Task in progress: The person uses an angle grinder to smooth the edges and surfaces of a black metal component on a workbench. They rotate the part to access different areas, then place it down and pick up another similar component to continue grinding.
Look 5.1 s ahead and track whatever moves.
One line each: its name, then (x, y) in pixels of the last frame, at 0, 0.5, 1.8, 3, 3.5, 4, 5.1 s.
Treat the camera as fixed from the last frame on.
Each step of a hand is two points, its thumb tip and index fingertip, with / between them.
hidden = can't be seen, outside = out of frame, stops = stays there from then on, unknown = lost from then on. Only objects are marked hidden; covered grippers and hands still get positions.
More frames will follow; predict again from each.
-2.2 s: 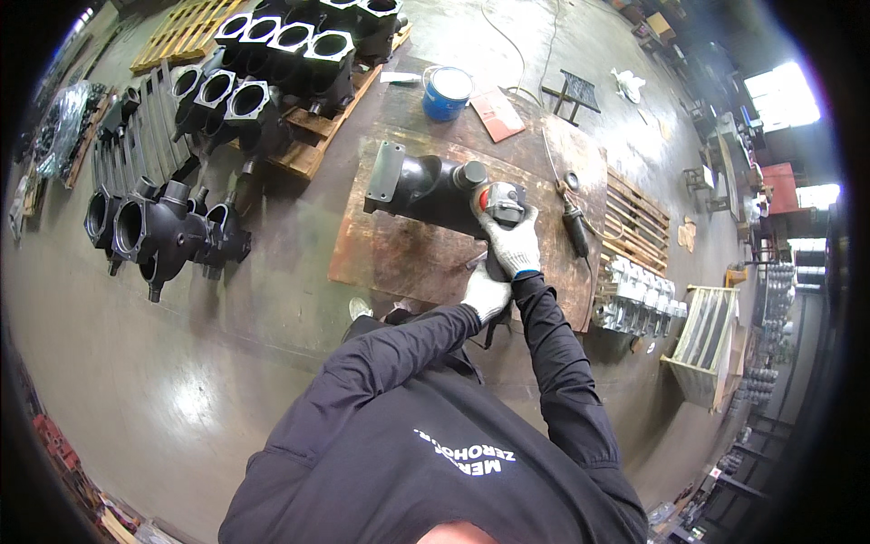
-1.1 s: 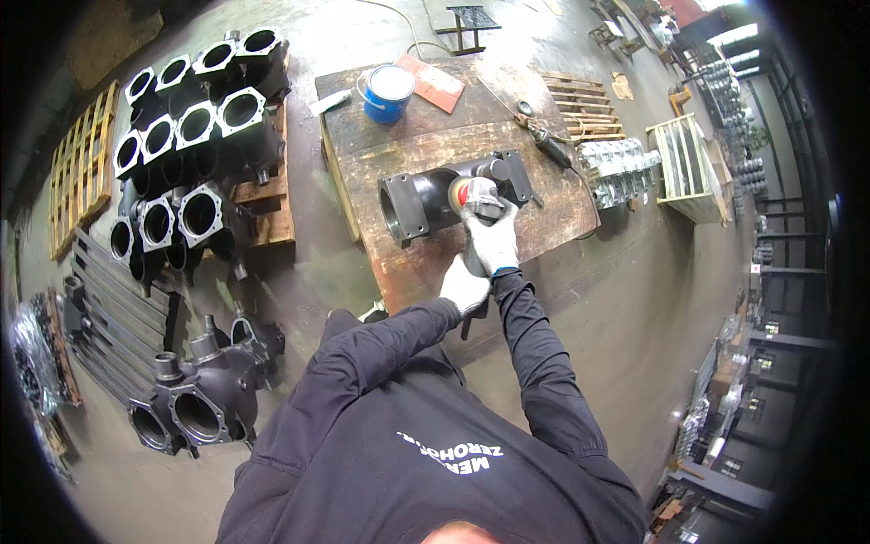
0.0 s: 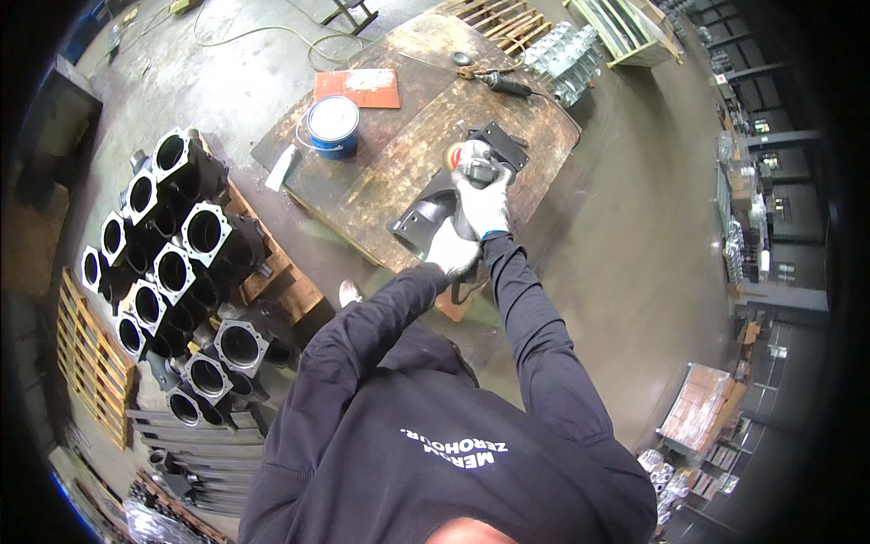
angle grinder with red wheel: (472, 185) (475, 206) (481, 177) (470, 206) (473, 200) (473, 188) (466, 211)
left hand: (482, 240)/(466, 225) (474, 270)/(459, 248) (474, 239)/(463, 221) (462, 272)/(452, 250) (466, 266)/(459, 242) (471, 256)/(462, 226) (472, 274)/(460, 246)
right hand: (455, 177)/(495, 163) (457, 198)/(501, 190) (468, 167)/(507, 172) (449, 191)/(496, 190) (452, 185)/(500, 182) (452, 179)/(500, 175) (442, 206)/(486, 198)

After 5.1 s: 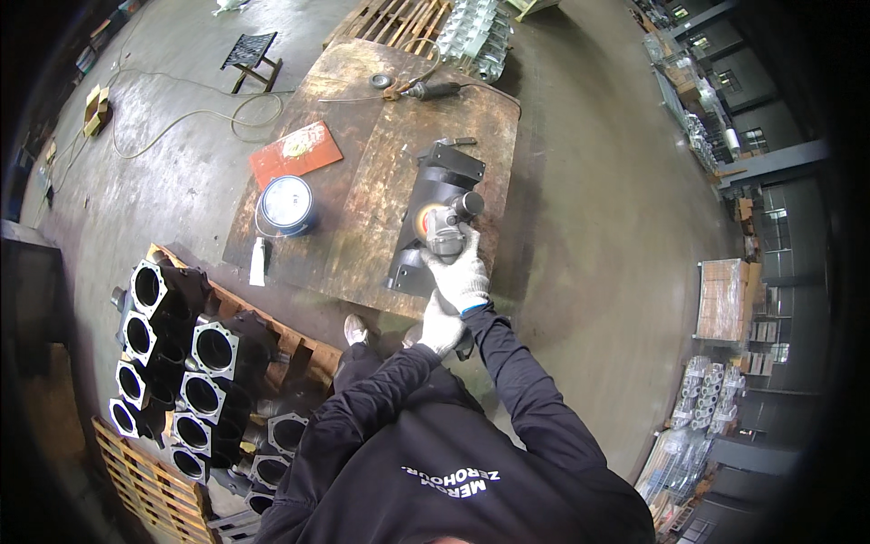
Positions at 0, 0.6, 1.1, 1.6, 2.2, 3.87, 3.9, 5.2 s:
angle grinder with red wheel: (447, 249) (449, 248) (455, 249) (459, 254) (469, 248) (479, 239) stops
left hand: (474, 304)/(454, 279) (477, 293)/(461, 273) (489, 289)/(468, 272) (494, 278)/(475, 265) (506, 268)/(485, 259) (510, 230)/(487, 234) (510, 230)/(487, 233) (489, 204)/(473, 216)
right hand: (425, 256)/(461, 229) (437, 264)/(464, 224) (442, 265)/(467, 224) (455, 272)/(465, 226) (471, 270)/(473, 218) (505, 254)/(477, 217) (506, 254)/(477, 218) (522, 228)/(483, 213)

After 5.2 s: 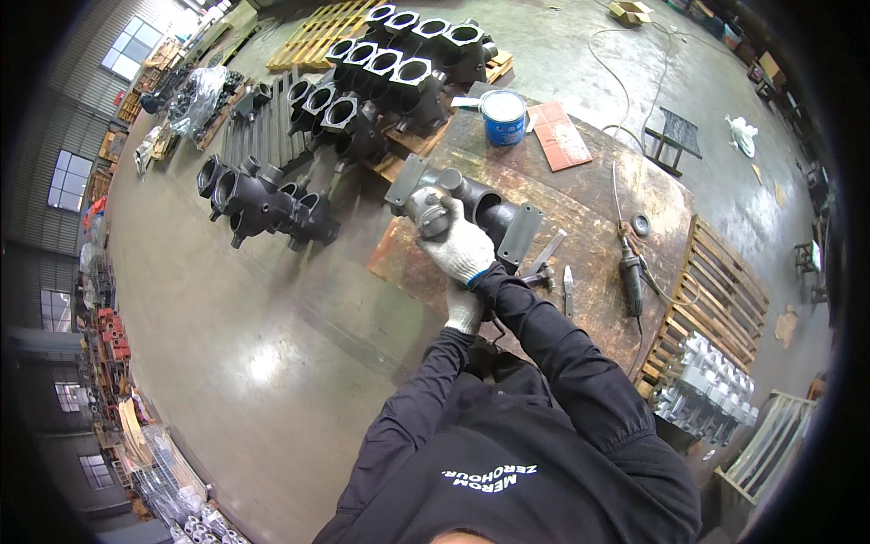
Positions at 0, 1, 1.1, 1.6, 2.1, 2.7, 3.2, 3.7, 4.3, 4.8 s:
angle grinder with red wheel: (436, 226) (451, 234) (452, 234) (472, 235) (493, 188) (506, 184) (582, 311) (596, 403) (611, 344) (592, 335)
left hand: (479, 279)/(470, 261) (480, 290)/(481, 273) (484, 290)/(480, 274) (501, 285)/(493, 266) (534, 231)/(529, 219) (534, 232)/(534, 224) (557, 363)/(553, 331) (447, 214)/(430, 198) (425, 165)/(435, 176) (418, 167)/(428, 180)
right hand: (422, 240)/(447, 202) (439, 247)/(463, 209) (441, 247)/(465, 211) (457, 245)/(486, 211) (463, 194)/(497, 159) (471, 184)/(519, 155) (567, 303)/(610, 302) (606, 386)/(625, 406) (592, 351)/(624, 349) (580, 345)/(605, 337)

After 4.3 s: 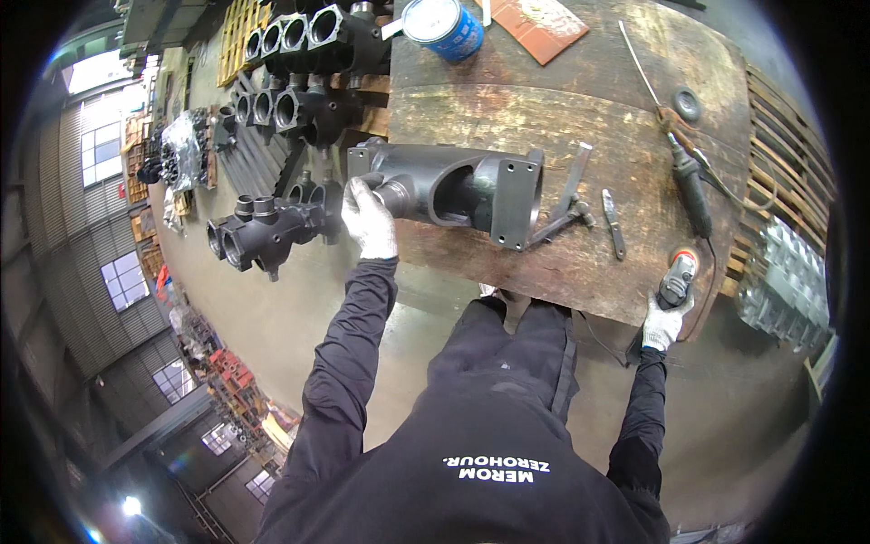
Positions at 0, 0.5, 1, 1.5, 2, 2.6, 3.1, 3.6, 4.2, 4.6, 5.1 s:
angle grinder with red wheel: (674, 288) (652, 276) (650, 269) (645, 267) (646, 262) (646, 272) stops
black cast metal housing: (446, 190) (444, 191) (447, 193) (449, 190) (449, 189) (448, 191) (449, 189) (447, 191) (445, 188) (443, 208) (443, 218)
left hand: (354, 179)/(376, 178) (344, 191)/(369, 191) (343, 190)/(361, 191) (369, 183)/(371, 184) (379, 175)/(379, 176) (395, 172)/(394, 175) (405, 172)/(402, 171) (401, 172)/(400, 171) (406, 188)/(401, 185) (403, 247)/(393, 243) (406, 270)/(397, 261)
right hand: (654, 293)/(692, 286) (641, 281)/(669, 268) (638, 281)/(664, 264) (631, 273)/(653, 260) (633, 284)/(655, 260) (468, 342)/(471, 333) (448, 351)/(452, 342) (482, 320)/(487, 318) (608, 353)/(612, 352) (538, 216)/(536, 223) (530, 226)/(519, 243)

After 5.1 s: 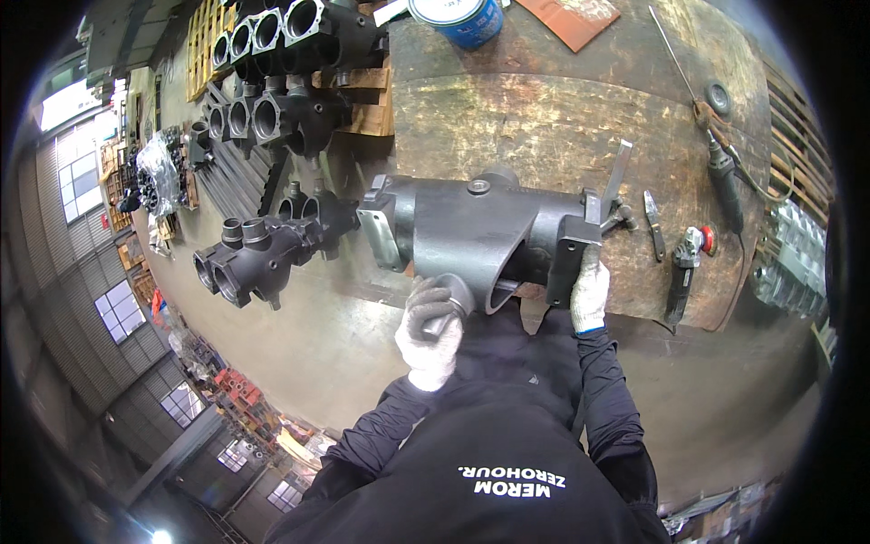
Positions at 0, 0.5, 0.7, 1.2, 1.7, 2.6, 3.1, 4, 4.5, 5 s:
angle grinder with red wheel: (684, 272) (684, 272) (684, 272) (684, 272) (684, 272) (684, 272) (684, 272) (681, 257) (675, 242) (619, 356)
black cast metal housing: (476, 234) (461, 220) (457, 219) (459, 225) (464, 224) (495, 257) (463, 183) (465, 213) stops
left hand: (457, 314)/(448, 307) (364, 278)/(365, 269) (354, 275)/(354, 267) (357, 280)/(361, 273) (331, 228)/(354, 256) (405, 98)/(447, 110) (357, 220)/(382, 209) (432, 315)/(441, 302) (524, 358)/(519, 342) (571, 424)/(587, 369)
right hand: (588, 245)/(569, 260) (557, 261)/(575, 238) (593, 251)/(591, 246) (535, 211)/(540, 193) (557, 252)/(556, 249) (529, 354)/(535, 357) (479, 235)/(499, 240) (659, 292)/(696, 288) (663, 267)/(684, 256) (591, 389)/(605, 358)

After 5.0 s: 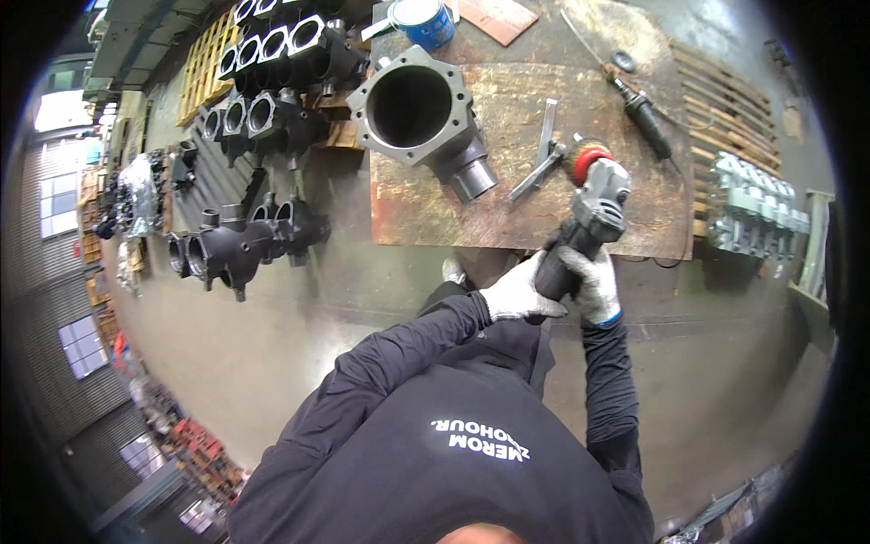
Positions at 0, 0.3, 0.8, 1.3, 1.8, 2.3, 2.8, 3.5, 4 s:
angle grinder with red wheel: (582, 228) (542, 215) (530, 149) (492, 150) (494, 150) (439, 141) (440, 119) (430, 74) (429, 64)
left hand: (559, 314)/(557, 258) (530, 317)/(520, 262) (565, 234)/(546, 199) (531, 217)/(530, 193) (528, 217)/(525, 190) (478, 204)/(479, 176) (493, 173)/(486, 154) (488, 110)/(485, 96) (470, 101)/(481, 81)
right hand: (564, 251)/(568, 225) (502, 227)/(594, 194) (465, 161)/(541, 124) (430, 159)/(495, 114) (430, 157)/(492, 112) (395, 155)/(451, 104) (385, 144)/(434, 86) (371, 108)/(404, 49) (365, 96)/(400, 37)

